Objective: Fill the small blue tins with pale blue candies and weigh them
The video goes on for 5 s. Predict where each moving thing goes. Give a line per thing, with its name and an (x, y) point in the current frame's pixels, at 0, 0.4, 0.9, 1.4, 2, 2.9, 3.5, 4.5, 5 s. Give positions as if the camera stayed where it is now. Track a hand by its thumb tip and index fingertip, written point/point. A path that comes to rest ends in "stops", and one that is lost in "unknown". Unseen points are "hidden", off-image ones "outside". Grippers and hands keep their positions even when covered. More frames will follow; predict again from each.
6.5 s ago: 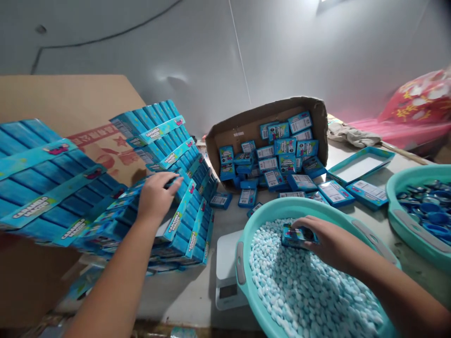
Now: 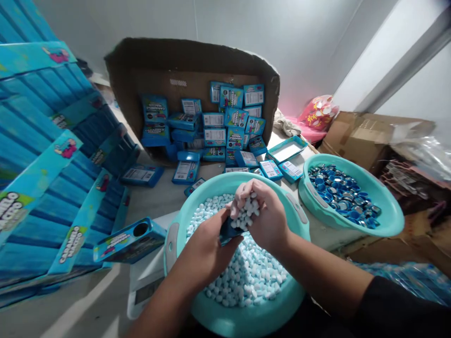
small blue tin: (230, 229) (230, 227) (234, 226) (221, 217) (220, 220) (222, 213) (208, 204) (211, 201) (226, 215)
handful of pale blue candies: (247, 211) (245, 209) (240, 223) hidden hidden hidden hidden hidden hidden
left hand: (239, 233)/(242, 212) (238, 233)/(241, 212) (238, 233)/(239, 209) (227, 222)/(227, 202) (231, 222)/(229, 204) (231, 222)/(222, 200) (219, 209)/(202, 191) (221, 207)/(204, 189) (236, 224)/(235, 202)
right hand: (252, 182)/(247, 199) (251, 175)/(245, 198) (256, 180)/(225, 212) (238, 204)/(232, 209) (228, 210)/(228, 214) (239, 202)/(237, 208) (223, 219)/(220, 215) unknown

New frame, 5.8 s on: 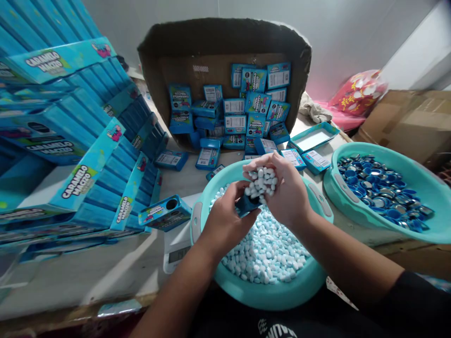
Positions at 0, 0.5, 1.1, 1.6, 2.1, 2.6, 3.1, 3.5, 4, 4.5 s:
small blue tin: (247, 204) (245, 200) (242, 199) (238, 194) (241, 192) (244, 193) (235, 196) (236, 187) (59, 290) (84, 289)
left hand: (257, 209)/(251, 185) (256, 206)/(242, 188) (253, 204)/(244, 185) (247, 201)/(237, 182) (251, 200)/(228, 171) (249, 203)/(244, 183) (245, 199)/(243, 181) (245, 199)/(225, 176) (78, 285)/(27, 283) (127, 260)/(101, 259)
right hand: (271, 152)/(259, 165) (273, 154)/(247, 168) (277, 164)/(236, 165) (253, 179)/(249, 187) (256, 175)/(249, 168) (259, 179)/(249, 183) (249, 193)/(234, 193) (267, 165)/(260, 152) (241, 216)/(239, 190) (248, 258)/(236, 245)

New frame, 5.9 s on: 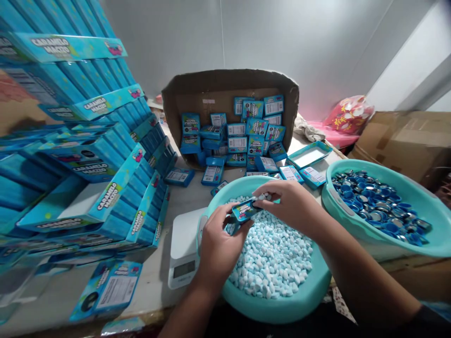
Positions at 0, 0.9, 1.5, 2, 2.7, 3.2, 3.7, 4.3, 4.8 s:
left hand: (249, 219)/(240, 204) (249, 219)/(237, 204) (242, 215)/(227, 200) (248, 221)/(239, 204) (243, 219)/(230, 204) (248, 223)/(242, 208) (250, 225)/(244, 209) (248, 223)/(242, 207) (249, 221)/(239, 206)
right hand: (256, 201)/(252, 200) (272, 199)/(248, 193) (264, 248)/(261, 252) (263, 201)/(260, 202) (271, 255)/(264, 252) (270, 208)/(268, 211) (264, 210)/(255, 210) (264, 212)/(246, 203) (266, 203)/(255, 198)

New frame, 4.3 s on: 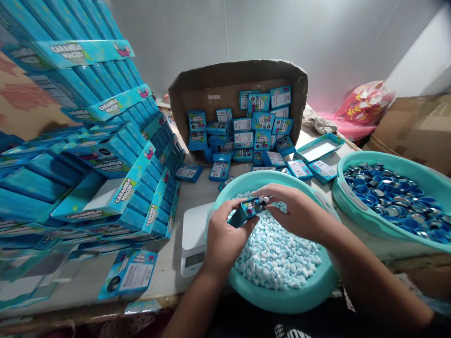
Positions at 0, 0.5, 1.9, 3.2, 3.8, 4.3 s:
small blue tin: (248, 210) (251, 208) (189, 220) stops
left hand: (255, 216)/(248, 201) (256, 215)/(245, 199) (190, 229)/(175, 208) (163, 236)/(176, 218) stops
right hand: (271, 206)/(252, 197) (273, 197)/(261, 191) (266, 252)/(258, 240) (255, 224)/(257, 227) (256, 222)/(254, 226) (263, 215)/(266, 216)

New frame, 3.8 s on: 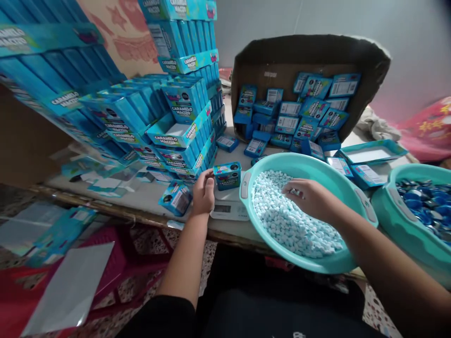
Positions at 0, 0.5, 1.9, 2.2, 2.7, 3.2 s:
small blue tin: (227, 176) (227, 176) (227, 176) (227, 176) (236, 174) (241, 178)
left hand: (210, 178)/(214, 171) (209, 178)/(213, 169) (206, 174)/(212, 169) (206, 175)/(213, 171) (231, 182)/(234, 170) (233, 190)/(247, 173)
right hand: (286, 193)/(282, 197) (292, 190)/(296, 193) (287, 200)/(288, 200) (290, 197)/(287, 198) (289, 185)/(282, 187) (290, 186)/(284, 186)

